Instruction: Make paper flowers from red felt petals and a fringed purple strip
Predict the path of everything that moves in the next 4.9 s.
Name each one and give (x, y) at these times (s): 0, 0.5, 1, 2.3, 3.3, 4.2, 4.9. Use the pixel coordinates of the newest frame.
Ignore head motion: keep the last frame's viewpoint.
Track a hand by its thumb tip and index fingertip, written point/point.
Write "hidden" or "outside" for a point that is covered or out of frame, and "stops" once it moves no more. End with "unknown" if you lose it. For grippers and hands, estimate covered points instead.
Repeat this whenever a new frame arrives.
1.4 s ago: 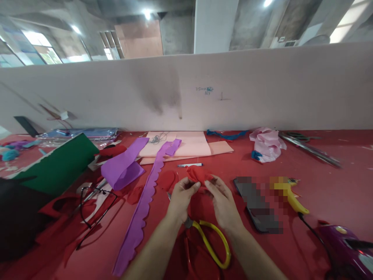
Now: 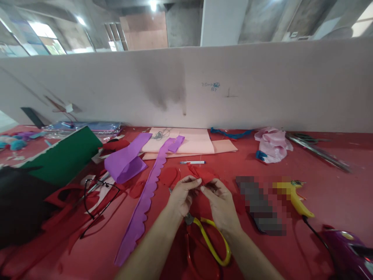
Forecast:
left hand: (203, 180)/(196, 183) (203, 180)/(199, 182) (202, 179)/(195, 183) (203, 182)/(200, 178) (203, 186)/(200, 180) (198, 190)/(195, 171) (203, 185)/(206, 184)
right hand: (202, 186)/(204, 181) (203, 185)/(205, 183) (201, 187)/(203, 184) (205, 191)/(207, 182) (205, 189)/(207, 179) (204, 190)/(203, 192) (203, 191)/(201, 187)

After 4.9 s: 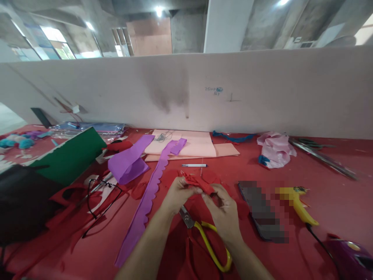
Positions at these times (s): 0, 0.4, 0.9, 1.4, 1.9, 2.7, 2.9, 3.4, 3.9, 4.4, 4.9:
red felt petal flower: (199, 184) (203, 187) (212, 188) (214, 190) (213, 193) (206, 180) (204, 179) (202, 179) (204, 182) (203, 183) (198, 183)
left hand: (204, 189)/(207, 187) (206, 198)/(205, 199) (212, 197)/(210, 198) (211, 197)/(208, 197) (210, 200)/(205, 202) (206, 186)/(200, 188) (206, 183)/(204, 183) (207, 186)/(201, 182) (206, 186)/(201, 186) stops
right hand: (205, 194)/(203, 191) (216, 184)/(208, 187) (219, 186)/(218, 185) (222, 187)/(223, 187) (220, 188)/(220, 189) (220, 182)/(219, 182) (203, 192)/(206, 183) (205, 189)/(205, 185) (203, 192)/(204, 185) (204, 193)/(206, 189) (206, 193)/(207, 188)

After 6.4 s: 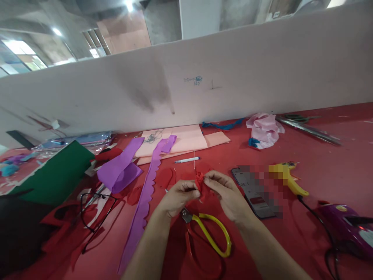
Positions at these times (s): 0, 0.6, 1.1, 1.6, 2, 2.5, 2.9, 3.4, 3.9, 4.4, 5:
red felt petal flower: (200, 184) (200, 182) (198, 181) (193, 178) (189, 178) (190, 178) (191, 178) (191, 177) stops
left hand: (202, 194)/(202, 196) (204, 194)/(200, 191) (203, 194)/(200, 190) (196, 184)/(193, 182) (195, 184)/(192, 181) (195, 186)/(193, 181) (195, 183)/(194, 180) (196, 183)/(192, 179) (197, 181)/(192, 180) (198, 181)/(191, 181) (198, 182)/(196, 182)
right hand: (205, 179)/(205, 181) (204, 178)/(204, 177) (206, 177)/(206, 173) (199, 184)/(202, 178) (198, 190)/(201, 177) (194, 188)/(195, 186) (192, 187)/(193, 185) (194, 185)/(194, 184) (195, 182)/(195, 185) (197, 184)/(195, 190) (197, 183)/(196, 192)

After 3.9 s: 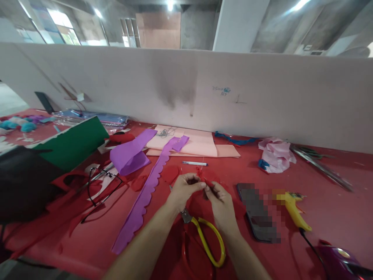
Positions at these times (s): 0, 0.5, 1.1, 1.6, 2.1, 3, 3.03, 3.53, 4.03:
red felt petal flower: (203, 179) (202, 181) (204, 180) (204, 179) (205, 180) (201, 172) (201, 172) (201, 172) (192, 168)
left hand: (208, 185)/(202, 183) (208, 185)/(201, 184) (208, 186)/(205, 185) (208, 185)/(203, 183) (207, 183)/(205, 183) (205, 182)/(203, 180) (205, 182)/(203, 180) (208, 185)/(208, 182) (196, 175)/(196, 175)

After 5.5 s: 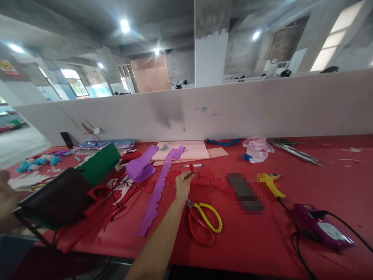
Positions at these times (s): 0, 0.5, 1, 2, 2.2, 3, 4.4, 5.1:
red felt petal flower: (192, 170) (184, 163) (184, 163) (189, 170) (190, 169) (193, 173) stops
left hand: (196, 174)/(195, 172) (188, 170)/(188, 170) (187, 171)/(186, 170) (195, 174)/(193, 174) (194, 173)/(192, 175) (194, 175)/(196, 176) (187, 169)/(188, 166) (195, 174)/(197, 175)

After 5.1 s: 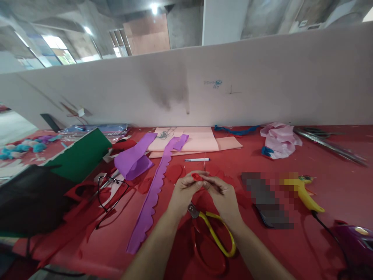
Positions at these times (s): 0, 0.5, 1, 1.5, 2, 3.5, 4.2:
red felt petal flower: (197, 178) (186, 167) (187, 165) (195, 171) (193, 166) (196, 172) (197, 172)
left hand: (203, 181)/(206, 182) (190, 171)/(194, 175) (192, 173)/(191, 173) (199, 176)/(199, 181) (197, 173)/(199, 171) (199, 176)/(197, 176) (201, 176)/(197, 175)
right hand: (202, 183)/(199, 179) (216, 176)/(212, 184) (212, 177)/(209, 185) (207, 182)/(204, 186) (213, 178)/(210, 177) (201, 183)/(199, 181) (205, 180)/(203, 181)

